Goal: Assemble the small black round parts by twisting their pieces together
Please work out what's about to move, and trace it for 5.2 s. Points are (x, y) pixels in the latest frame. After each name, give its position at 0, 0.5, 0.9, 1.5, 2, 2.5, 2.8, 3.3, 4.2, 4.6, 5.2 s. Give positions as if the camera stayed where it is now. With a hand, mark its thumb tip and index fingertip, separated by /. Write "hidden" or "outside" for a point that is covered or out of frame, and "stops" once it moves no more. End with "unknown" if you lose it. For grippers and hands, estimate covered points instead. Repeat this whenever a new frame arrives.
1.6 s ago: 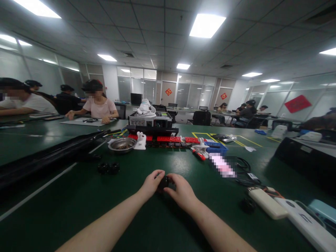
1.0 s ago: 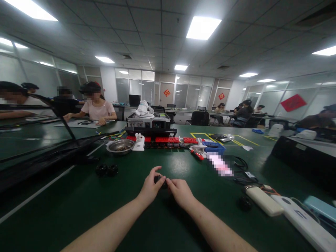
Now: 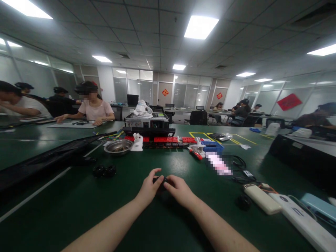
left hand: (163, 175)/(161, 171) (165, 179)/(161, 168) (162, 174)/(160, 169) (167, 181)/(163, 168) (162, 173)/(162, 174) (164, 178)/(161, 168) (160, 171)/(161, 170) (166, 180)/(163, 171) stops
right hand: (164, 183)/(165, 184) (168, 176)/(167, 188) (163, 187)/(165, 183) (168, 175)/(168, 188) (164, 190)/(163, 178) (168, 176)/(167, 188) (165, 186)/(162, 177) (169, 174)/(167, 176) (167, 177)/(167, 171) (165, 180)/(165, 176) (168, 174)/(166, 175)

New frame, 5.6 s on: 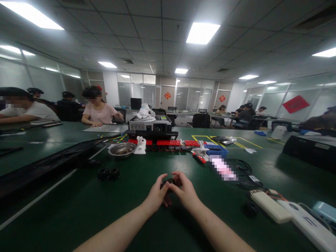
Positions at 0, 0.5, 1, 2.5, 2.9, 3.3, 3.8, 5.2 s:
left hand: (168, 179)/(168, 176) (169, 183)/(165, 171) (169, 183)/(165, 172) (170, 185)/(164, 170) (172, 191)/(167, 171) (168, 180)/(164, 173) (171, 187)/(165, 171) (164, 176)/(165, 177)
right hand: (170, 185)/(172, 175) (174, 177)/(172, 176) (169, 188)/(168, 179) (174, 176)/(170, 182) (171, 178)/(170, 187) (169, 185)/(169, 177) (170, 182)/(168, 186) (168, 193)/(166, 177)

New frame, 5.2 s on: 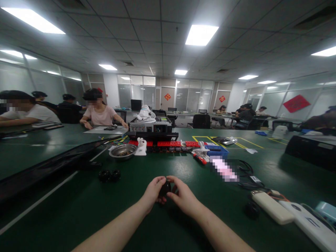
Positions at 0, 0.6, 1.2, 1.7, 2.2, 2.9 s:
left hand: (165, 177)/(166, 178) (172, 190)/(165, 171) (169, 183)/(163, 172) (173, 192)/(167, 171) (172, 190)/(166, 171) (166, 178)/(166, 175)
right hand: (169, 194)/(167, 178) (173, 180)/(170, 185) (170, 186)/(173, 172) (173, 180)/(172, 178) (174, 180)/(174, 175) (173, 190)/(170, 173)

